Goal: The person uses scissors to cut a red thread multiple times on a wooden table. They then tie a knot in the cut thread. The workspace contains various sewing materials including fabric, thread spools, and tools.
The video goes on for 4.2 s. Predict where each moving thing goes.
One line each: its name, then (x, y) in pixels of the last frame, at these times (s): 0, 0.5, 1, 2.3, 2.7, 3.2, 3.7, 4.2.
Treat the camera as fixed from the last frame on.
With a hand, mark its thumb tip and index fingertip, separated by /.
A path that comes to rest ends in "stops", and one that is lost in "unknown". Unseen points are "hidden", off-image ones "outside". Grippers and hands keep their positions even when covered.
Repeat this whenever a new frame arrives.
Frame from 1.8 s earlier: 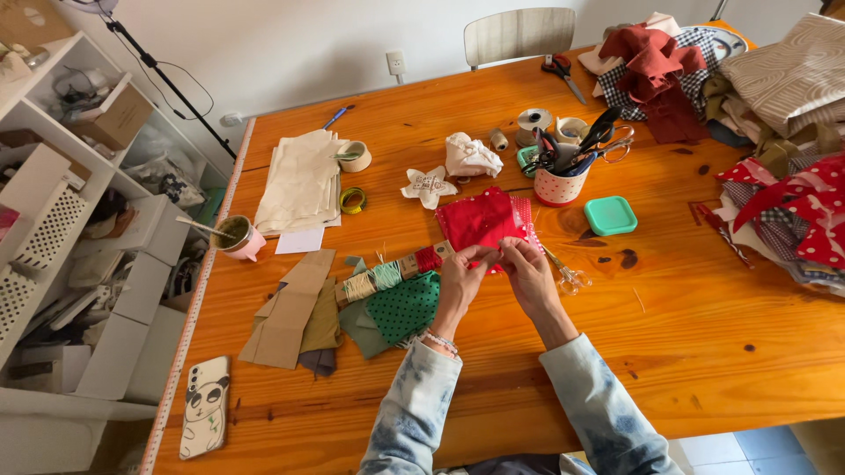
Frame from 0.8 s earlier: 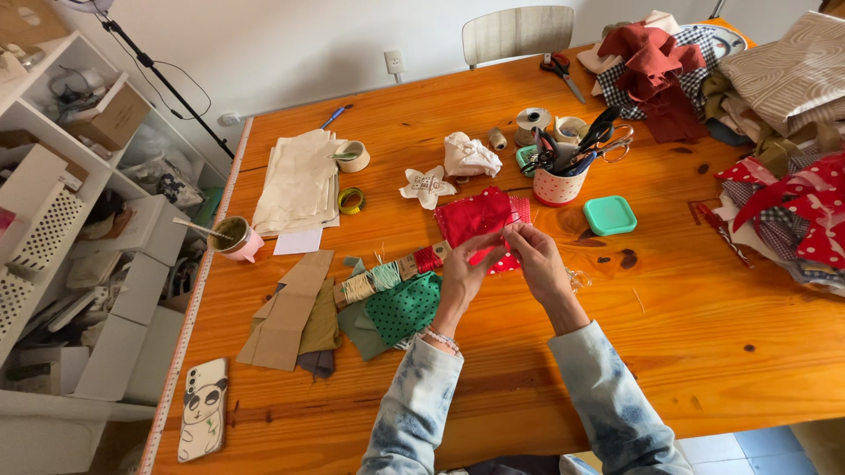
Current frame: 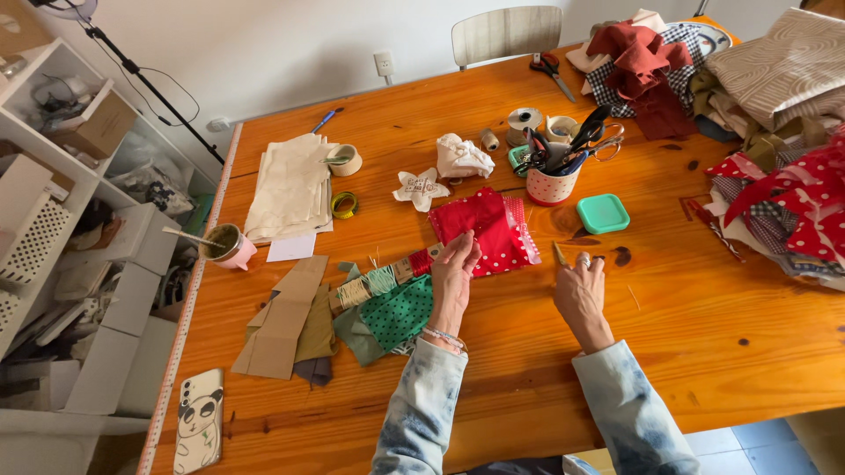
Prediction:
small clear-handled scissors: (565, 264) (501, 286) (481, 274) (528, 268) (535, 268) (583, 268) stops
red thread piece: hidden hidden hidden hidden hidden (490, 274) (524, 329) (529, 323)
left hand: (472, 236)/(470, 231) (471, 237)/(470, 238) (470, 235)/(468, 239) (476, 237)/(477, 237) (494, 246)/(494, 246) (477, 280)/(477, 278) (487, 335)/(484, 338) (430, 276)/(414, 246)
right hand: (558, 286)/(571, 275) (504, 297)/(496, 278) (483, 283)/(474, 275) (514, 283)/(532, 263) (545, 283)/(543, 276) (507, 278)/(505, 267) (557, 326)/(556, 319) (550, 291)/(551, 275)

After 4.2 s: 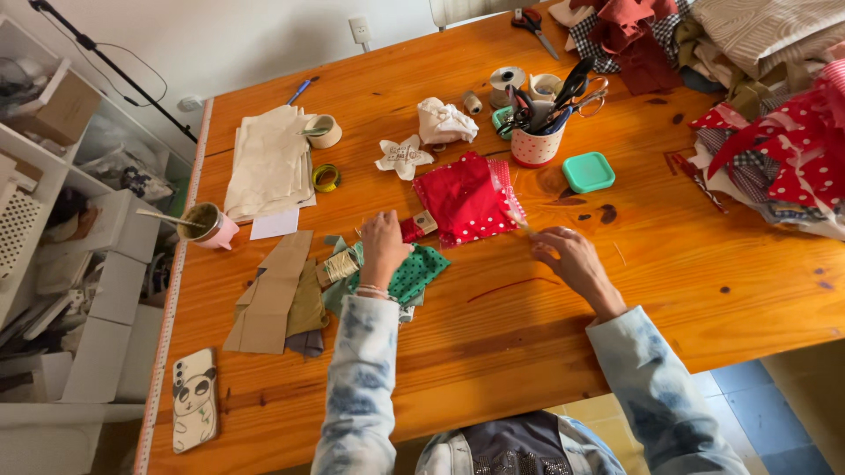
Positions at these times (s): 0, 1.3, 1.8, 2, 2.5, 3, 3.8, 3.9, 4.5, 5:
red thread piece: (512, 284) (512, 284) (512, 284) (512, 284) (512, 284) (512, 284) (512, 284) (512, 284) (512, 284) (522, 267)
red thread piece: hidden hidden hidden hidden (581, 145) (498, 270) (506, 277) (507, 278) (517, 277) (522, 263)
left hand: (412, 247)/(394, 217) (409, 236)/(411, 228) (402, 268)/(397, 239) (386, 267)/(392, 240) (395, 278)/(419, 240) (493, 221)/(489, 188) (463, 283)/(457, 282) (464, 285)/(460, 281) (479, 303)/(468, 288) (484, 289)/(475, 279)
right hand: (530, 254)/(530, 239) (484, 225)/(482, 227) (568, 175)/(563, 171) (604, 176)/(597, 178) (693, 129)/(675, 129) (501, 220)/(493, 215) (549, 277)/(548, 273) (552, 278)/(552, 274) (561, 285)/(561, 271) (565, 264)/(564, 259)

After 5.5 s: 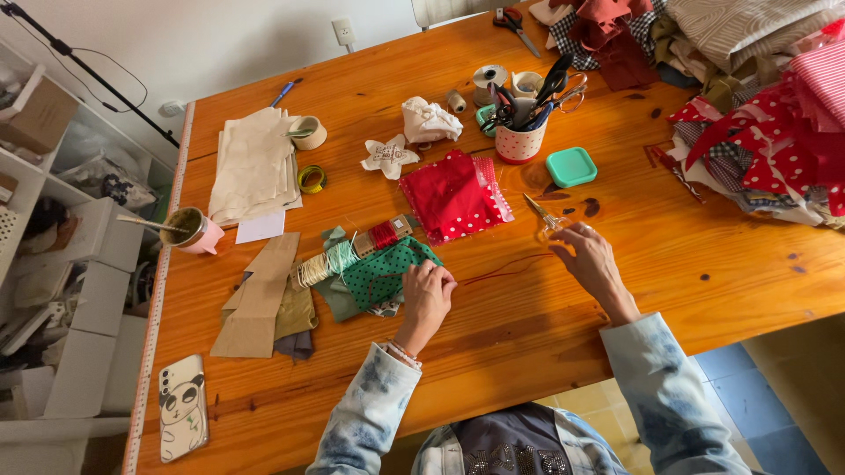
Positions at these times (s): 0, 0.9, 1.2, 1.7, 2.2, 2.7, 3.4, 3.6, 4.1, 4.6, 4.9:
small clear-handled scissors: (547, 219) (491, 315) (474, 302) (469, 303) (471, 299) (474, 299) (573, 216) stops
red thread piece: (510, 263) (509, 261) (508, 261) (503, 271) (507, 270) (505, 267) (488, 266) (485, 266) (493, 271) stops
left hand: (454, 286)/(448, 283) (456, 280)/(449, 283) (459, 282)/(453, 283) (461, 283)/(451, 284) (461, 280)/(458, 280) (457, 275)/(453, 277) (472, 260)/(466, 251) (473, 258)/(466, 246) (451, 269)/(449, 269) stops
right hand: (551, 247)/(551, 238) (492, 327)/(488, 329) (472, 303)/(474, 317) (472, 310)/(475, 319) (473, 299)/(478, 312) (482, 310)/(484, 315) (491, 259)/(486, 242) (479, 259)/(476, 251) (533, 244)/(534, 242) (510, 183)/(509, 170) (496, 90)/(499, 70)

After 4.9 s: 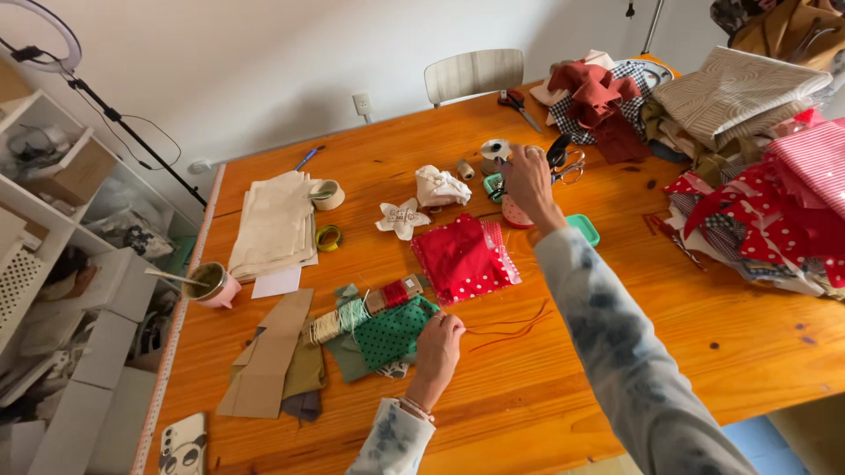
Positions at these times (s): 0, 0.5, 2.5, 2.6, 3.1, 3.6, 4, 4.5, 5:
large black and orange scissors: hidden (534, 150) (520, 311) (537, 294) (558, 276) stops
card wound with colored threads: (363, 309) (363, 309) (363, 309) (363, 309) (363, 309) (363, 296) (355, 255) stops
red thread piece: (507, 332) (508, 321) (492, 308) (496, 310) (474, 283) stops
stack of red fabric squares: (465, 259) (465, 259) (465, 259) (465, 259) (465, 259) (463, 245) (454, 218) stops
stack of green fabric pieces: (387, 334) (387, 334) (387, 334) (387, 334) (387, 334) (383, 316) (367, 276) stops
white fabric flower: (403, 218) (403, 218) (403, 218) (403, 218) (403, 218) (403, 218) (394, 201) stops
crumpled white cloth: (441, 187) (441, 187) (441, 187) (441, 187) (441, 187) (441, 187) (437, 171) stops
left hand: (464, 326)/(459, 328) (470, 325)/(465, 317) (463, 320)/(462, 314) (464, 315)/(463, 310) (453, 358)/(447, 332) (477, 300)/(461, 265) (447, 259)/(445, 241) (426, 282)/(431, 277) (423, 272)/(423, 274)
right hand: (506, 161)/(509, 144) (597, 180)/(580, 145) (535, 357)/(547, 345) (540, 334)/(567, 327) (567, 304)/(589, 284) (483, 308)/(480, 275) (469, 270)/(465, 244) (439, 299)/(441, 272) (431, 290)/(435, 277)

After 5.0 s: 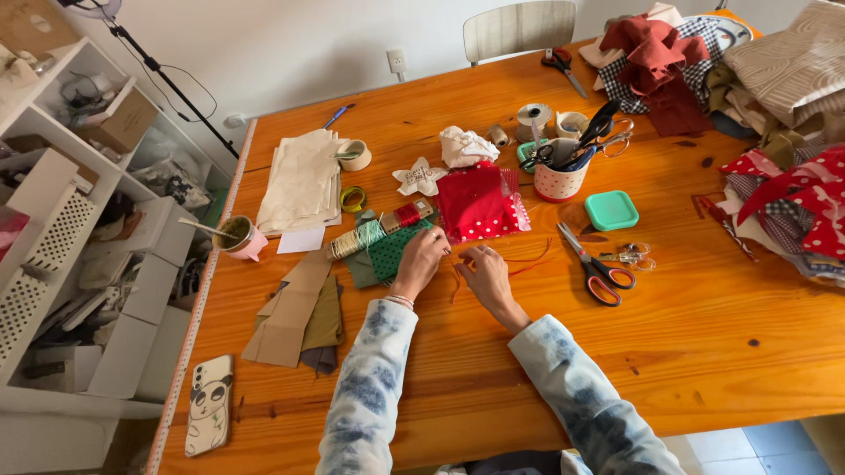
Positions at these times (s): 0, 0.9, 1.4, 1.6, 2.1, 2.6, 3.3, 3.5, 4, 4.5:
large black and orange scissors: (589, 263) (589, 263) (589, 263) (589, 263) (589, 263) (589, 263) (589, 263) (589, 263) (590, 263) (545, 286)
card wound with colored threads: (379, 230) (394, 225) (391, 227) (391, 256) (382, 272) stops
red thread piece: hidden hidden hidden hidden (500, 238) (507, 258) (507, 245) stops
stack of green fabric pieces: (388, 253) (418, 241) (387, 228) stops
left hand: (447, 247)/(448, 250) (412, 225)/(392, 203) (414, 236)/(401, 212) (415, 284)/(415, 254) (489, 242)/(476, 205) (470, 244)/(468, 241) (462, 262)/(459, 252) (456, 267)/(460, 250) (454, 261)/(456, 258) (454, 255)/(452, 246)
right hand: (454, 266)/(459, 254) (423, 258)/(420, 254) (466, 208)/(461, 205) (509, 175)/(498, 175) (494, 214)/(491, 205) (543, 239)/(541, 233) (551, 234)/(549, 231) (581, 241)/(579, 232) (603, 282)/(607, 270) (548, 297)/(540, 281)

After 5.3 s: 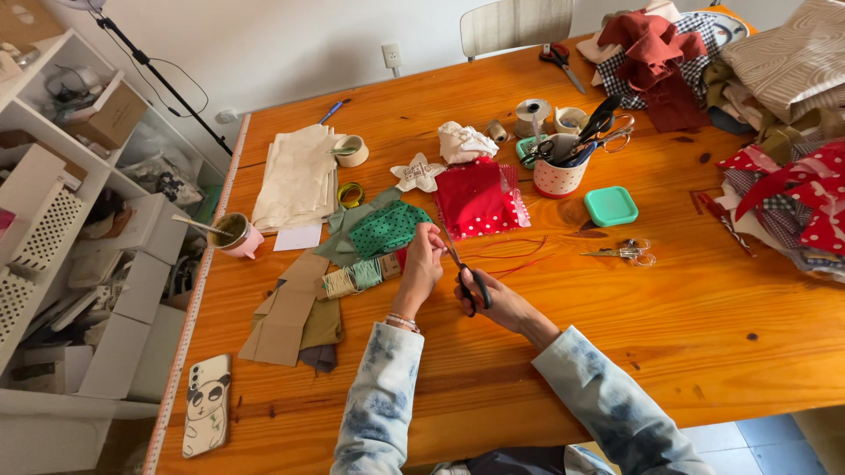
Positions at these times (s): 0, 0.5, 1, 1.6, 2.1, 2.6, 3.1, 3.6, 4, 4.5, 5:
large black and orange scissors: (461, 268) (465, 265) (482, 266) (493, 233) (556, 219) (567, 213) (586, 218) (530, 283) (470, 270) (470, 266) (476, 261)
red thread piece: (502, 243) (507, 242) (512, 241) (519, 241) stops
left hand: (440, 249)/(438, 231) (439, 245)/(438, 226) (445, 248)/(444, 229) (463, 255)/(472, 234) (485, 257)/(478, 240) (497, 249)/(490, 223) (454, 240)/(454, 243) stops
right hand: (461, 268)/(460, 286) (458, 271)/(458, 282) (463, 277)/(472, 274) (481, 256)/(490, 237) (530, 236)/(546, 221) (534, 226)/(550, 214) (555, 233)/(572, 223) (515, 270)/(505, 290) (467, 259)/(451, 286) (464, 265)/(454, 289) (464, 258)/(458, 282)

